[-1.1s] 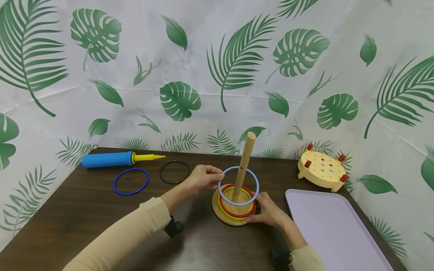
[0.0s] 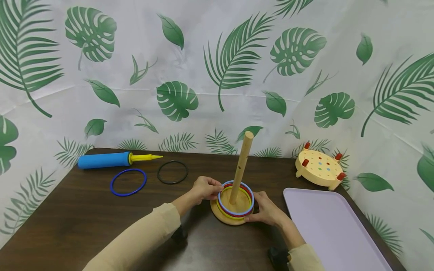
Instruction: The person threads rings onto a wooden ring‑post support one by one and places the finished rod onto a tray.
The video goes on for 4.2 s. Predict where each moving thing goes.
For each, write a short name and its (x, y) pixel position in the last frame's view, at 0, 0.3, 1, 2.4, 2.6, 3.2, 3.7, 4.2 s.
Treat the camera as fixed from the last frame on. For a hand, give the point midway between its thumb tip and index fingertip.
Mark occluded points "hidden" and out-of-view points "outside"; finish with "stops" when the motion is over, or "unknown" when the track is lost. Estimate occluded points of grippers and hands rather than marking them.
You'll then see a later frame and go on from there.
left hand: (225, 187) (224, 187) (224, 189) (136, 171) (126, 173) (115, 178) (114, 182) (114, 184)

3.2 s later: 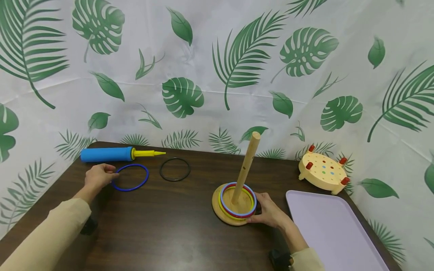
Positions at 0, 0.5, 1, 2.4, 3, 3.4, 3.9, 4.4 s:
dark blue ring: (130, 178) (131, 178) (129, 181) (231, 150) (248, 161) (240, 183) (239, 195) (240, 198)
left hand: (118, 173) (117, 177) (116, 179) (217, 144) (233, 155) (227, 177) (228, 187) (228, 187)

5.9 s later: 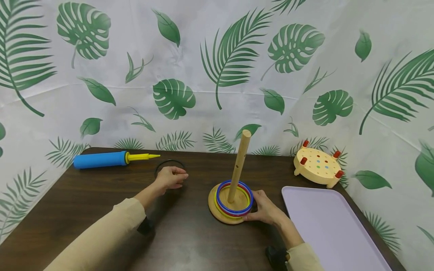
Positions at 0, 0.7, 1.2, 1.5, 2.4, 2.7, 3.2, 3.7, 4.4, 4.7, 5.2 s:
black ring: (170, 172) (170, 172) (170, 171) (170, 171) (171, 180) (177, 172) (196, 148) (221, 139) (239, 155) (234, 167) (233, 184)
left hand: (189, 175) (158, 171) (157, 171) (157, 172) (159, 175) (165, 169) (183, 150) (206, 138) (223, 150) (220, 161) (219, 175)

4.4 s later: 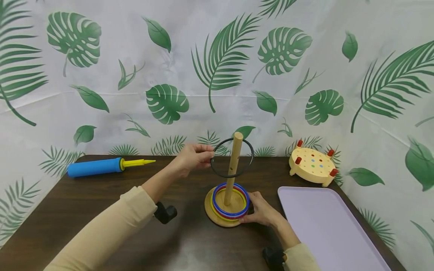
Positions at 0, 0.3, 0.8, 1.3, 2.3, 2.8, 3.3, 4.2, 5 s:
black ring: (232, 157) (228, 169) (228, 186) (230, 194) (231, 198) stops
left hand: (216, 153) (214, 164) (214, 178) (218, 185) (220, 189) (218, 189) (215, 187) (222, 184) (235, 184)
right hand: (241, 205) (241, 206) (241, 205) (241, 207) (241, 207) (240, 208) (241, 208) (244, 207) (291, 201)

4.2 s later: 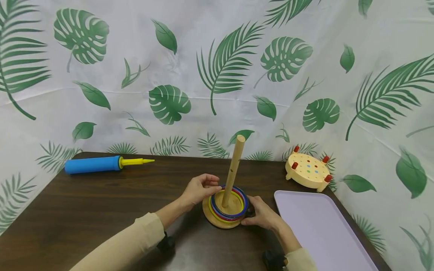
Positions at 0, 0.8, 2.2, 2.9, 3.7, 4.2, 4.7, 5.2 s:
light blue ring: (229, 204) (229, 204) (216, 201) (211, 197) (214, 201) (216, 201) (213, 204) (213, 205)
dark blue ring: (229, 202) (229, 202) (216, 199) (212, 196) (215, 199) (216, 200) (214, 202) (213, 203)
black ring: (229, 202) (229, 202) (216, 199) (212, 195) (215, 199) (215, 199) (214, 201) (213, 202)
wooden ring post with round base: (227, 193) (228, 193) (212, 188) (207, 183) (210, 187) (212, 189) (210, 191) (209, 192)
lavender plastic tray: (322, 234) (322, 234) hidden (242, 230) (223, 228) (220, 228) (210, 225) (207, 222)
left hand: (222, 185) (234, 186) (218, 182) (213, 178) (216, 181) (217, 182) (217, 185) (216, 186)
right hand: (242, 209) (288, 204) unknown

